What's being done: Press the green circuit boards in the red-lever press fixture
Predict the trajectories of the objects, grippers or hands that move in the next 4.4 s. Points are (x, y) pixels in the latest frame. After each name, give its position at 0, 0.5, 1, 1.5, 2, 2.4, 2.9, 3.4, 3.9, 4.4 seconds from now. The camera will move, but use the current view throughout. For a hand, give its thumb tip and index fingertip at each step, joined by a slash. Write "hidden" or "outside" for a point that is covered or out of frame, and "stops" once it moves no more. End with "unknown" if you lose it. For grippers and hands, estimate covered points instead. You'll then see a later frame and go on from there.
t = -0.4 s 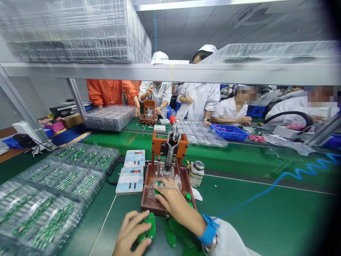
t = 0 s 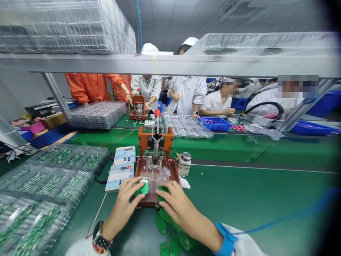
red-handled press lever: (158, 114) (158, 114) (158, 114) (158, 114) (158, 114) (158, 114) (158, 114) (158, 114) (160, 104) (160, 163)
green circuit board: (161, 192) (192, 170) (225, 147) stops
green circuit board: (161, 198) (194, 175) (228, 151) stops
green circuit board: (139, 191) (151, 183) (149, 183) (148, 184) (149, 179) (148, 180) (147, 184) stops
green circuit board: (144, 187) (157, 182) (158, 184) stops
left hand: (141, 192)/(145, 184) (155, 184)/(159, 176) (152, 184)/(153, 175) (150, 185)/(153, 178) (150, 187)/(154, 182) (149, 187)/(154, 181) (148, 187)/(152, 177) (147, 187)/(152, 175) (136, 179)/(136, 165) (130, 185)/(133, 160)
right hand: (163, 199)/(156, 190) (204, 141)/(206, 136) (158, 186)/(155, 180) (160, 188)/(156, 184) (162, 189)/(157, 183) (162, 189)/(155, 180) (162, 189)/(156, 181) (177, 168)/(169, 167) (151, 103)/(150, 96) (158, 170)/(146, 169)

